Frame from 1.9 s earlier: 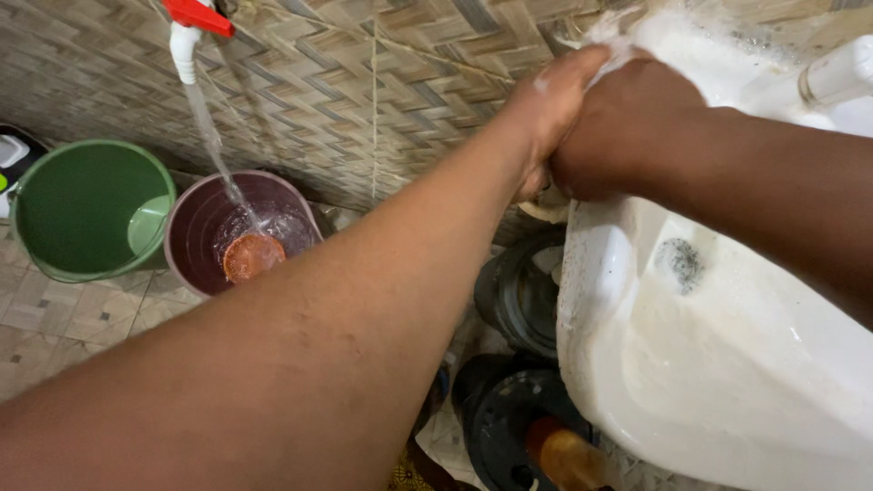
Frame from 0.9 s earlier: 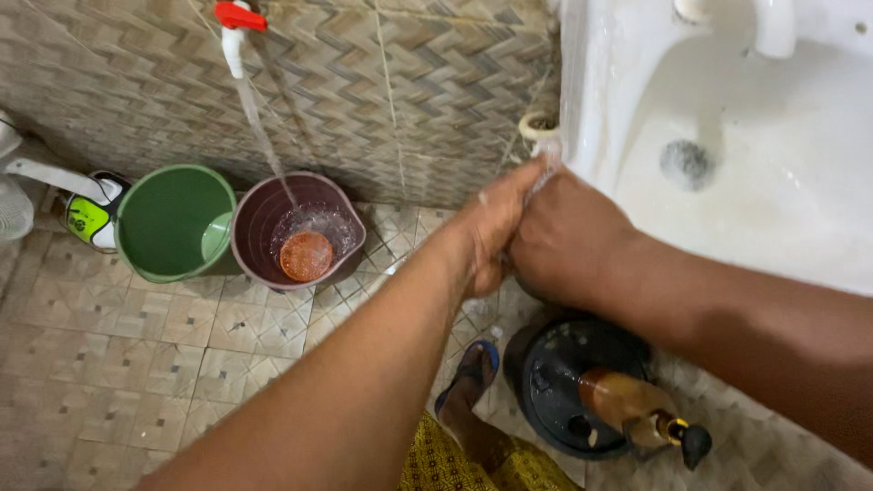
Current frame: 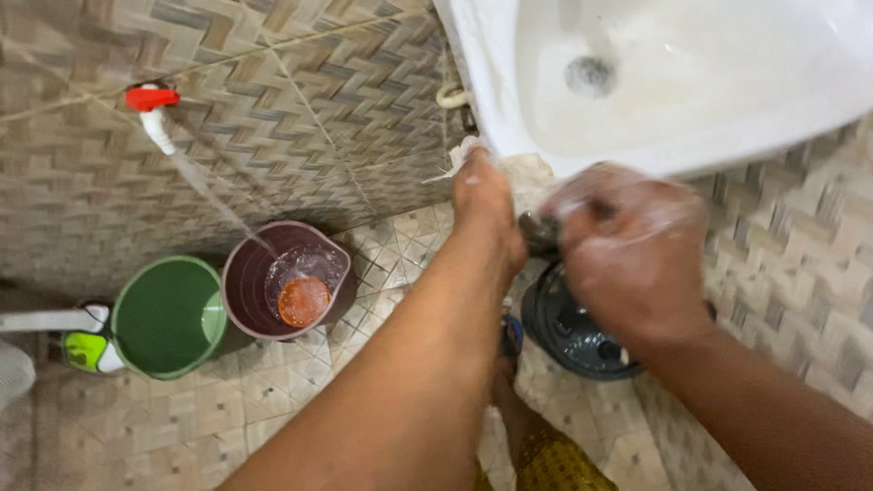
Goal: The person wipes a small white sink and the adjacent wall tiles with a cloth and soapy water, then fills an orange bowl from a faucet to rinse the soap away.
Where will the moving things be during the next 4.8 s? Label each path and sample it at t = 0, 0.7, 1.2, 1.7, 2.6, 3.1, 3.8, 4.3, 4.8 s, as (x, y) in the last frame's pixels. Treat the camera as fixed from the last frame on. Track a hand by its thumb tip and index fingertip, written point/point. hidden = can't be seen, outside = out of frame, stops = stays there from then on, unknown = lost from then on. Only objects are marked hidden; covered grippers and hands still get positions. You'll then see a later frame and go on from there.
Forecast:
soapy white cloth bunched with scouring pad: (521, 188) (509, 219) (587, 198) (769, 164) (634, 227) (537, 256) (740, 133) (676, 172) (527, 205)
left hand: (478, 146)/(520, 147) (512, 193)/(519, 193) (597, 199)/(596, 191) (785, 152)/(771, 148) (627, 223)/(626, 217) (555, 259)/(555, 257) (733, 138)/(725, 129) (656, 179)/(657, 179) (548, 203)/(545, 195)
right hand: (585, 187)/(565, 200) (529, 209)/(525, 188) (616, 190)/(616, 187) (820, 151)/(808, 141) (686, 215)/(663, 207) (597, 259)/(581, 243) (822, 77)/(771, 76) (733, 149)/(695, 139) (593, 214)/(570, 203)

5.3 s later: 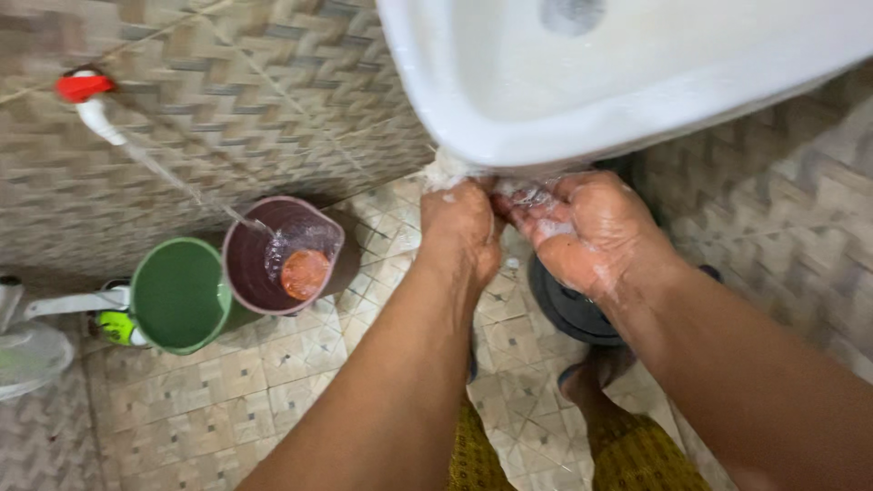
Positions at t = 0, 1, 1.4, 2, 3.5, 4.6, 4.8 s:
soapy white cloth bunched with scouring pad: (488, 181) (683, 81) (565, 176) (499, 171) (495, 155) (854, 98) (866, 107)
left hand: (488, 177)/(487, 163) (653, 98)/(653, 81) (552, 170)/(557, 158) (511, 173)/(513, 164) (508, 152)/(499, 138) (823, 115)/(818, 97) (849, 113)/(845, 106)
right hand: (552, 177)/(526, 178) (748, 44)/(701, 46) (627, 143)/(586, 150) (568, 184)/(547, 178) (571, 159)/(543, 149) outside outside

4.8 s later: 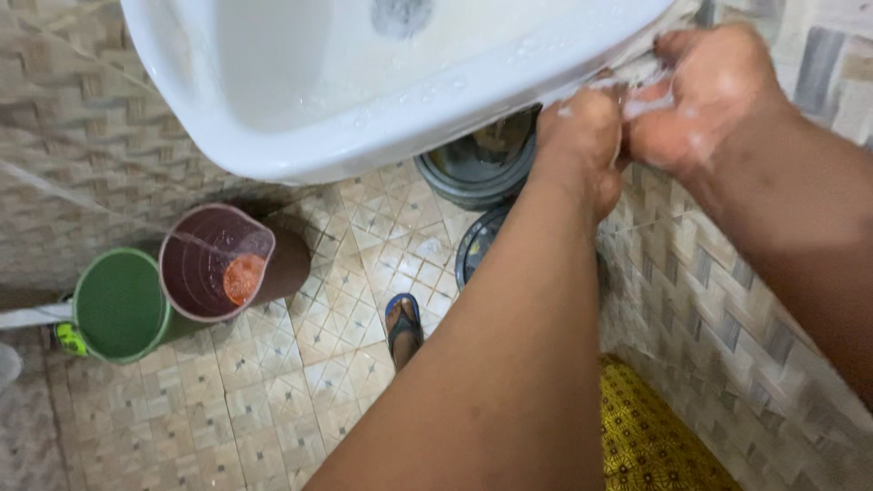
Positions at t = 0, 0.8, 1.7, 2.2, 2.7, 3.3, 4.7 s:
soapy white cloth bunched with scouring pad: (630, 74) (608, 9) outside outside outside outside outside
left hand: (619, 81)/(626, 75) (556, 63)/(580, 83) outside outside outside outside outside
right hand: (675, 30)/(644, 27) (587, 6)/(597, 11) outside outside outside outside outside

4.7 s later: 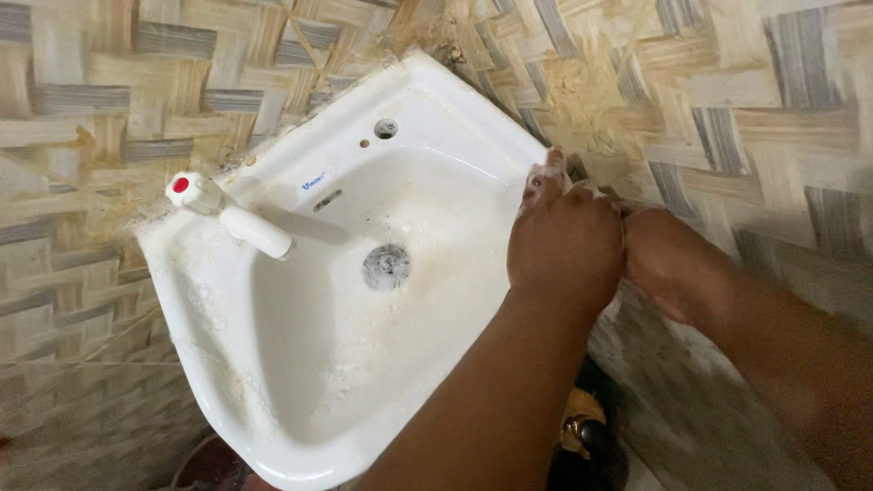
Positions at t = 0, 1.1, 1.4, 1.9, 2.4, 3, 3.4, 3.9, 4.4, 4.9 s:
soapy white cloth bunched with scouring pad: (587, 188) (518, 114) (540, 133) (564, 208) (573, 206) (513, 261) (467, 105) (541, 148) (536, 157) (426, 275)
left hand: (602, 227)/(595, 218) (521, 161)/(526, 138) (528, 172)/(543, 137) (578, 242)/(580, 220) (555, 267)/(580, 207) (484, 244)/(479, 201) (453, 177)/(459, 130) (544, 255)/(536, 187) (525, 265)/(517, 257) (413, 311)/(411, 297)
right hand: (595, 232)/(587, 248) (541, 164)/(548, 145) (553, 182)/(560, 170) (565, 265)/(571, 252) (525, 237)/(547, 218) (483, 219)/(509, 172) (473, 176)/(488, 100) (559, 236)/(546, 166) (538, 260)/(525, 212) (440, 285)/(465, 282)

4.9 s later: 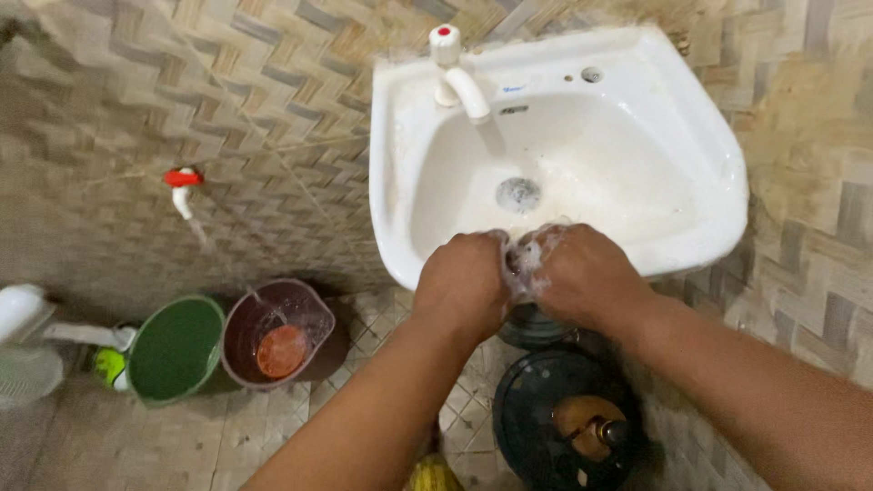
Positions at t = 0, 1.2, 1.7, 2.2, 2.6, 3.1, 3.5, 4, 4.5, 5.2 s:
soapy white cloth bunched with scouring pad: (518, 256) (377, 206) (392, 145) (422, 190) (486, 218) (395, 206) (435, 183) (543, 252) (503, 252) (526, 266)
left hand: (497, 279)/(499, 267) (381, 162)/(393, 150) (389, 117)/(402, 113) (379, 164)/(398, 152) (378, 153)/(389, 161) (368, 206)/(364, 198) (391, 225)/(390, 225) (497, 292)/(501, 291) (471, 277)/(460, 282) (504, 296)/(509, 288)
right hand: (524, 269)/(543, 277) (327, 243)/(360, 233) (328, 183)/(342, 172) (402, 239)/(410, 250) (444, 255)/(458, 276) (378, 229)/(382, 242) (407, 254)/(417, 257) (493, 284)/(508, 294) (440, 309)/(454, 318) (523, 301)/(529, 311)

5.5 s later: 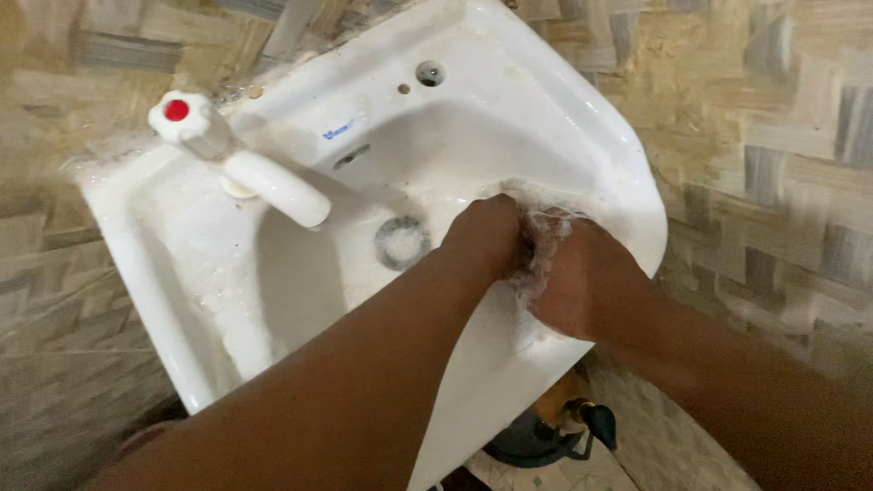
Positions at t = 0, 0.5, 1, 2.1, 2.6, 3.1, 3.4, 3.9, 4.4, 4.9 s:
soapy white cloth bunched with scouring pad: (535, 218) (484, 225) (445, 327) (434, 173) (410, 208) (396, 190) (376, 207) (447, 202) (521, 231) (495, 196)
left hand: (514, 255)/(507, 239) (448, 248)/(445, 242) (436, 324)/(430, 313) (425, 184)/(420, 182) (410, 264)/(397, 240) (398, 222)/(393, 211) (379, 225)/(397, 231) (415, 191)/(423, 203) (499, 231)/(495, 221) (475, 212)/(455, 198)
right hand: (547, 262)/(550, 258) (504, 278)/(518, 272) (497, 329)/(513, 322) (432, 192)/(439, 183) (411, 277)/(406, 227) (367, 247)/(371, 224) (364, 261)/(361, 250) (412, 211)/(408, 204) (524, 245)/(505, 249) (492, 217)/(479, 223)

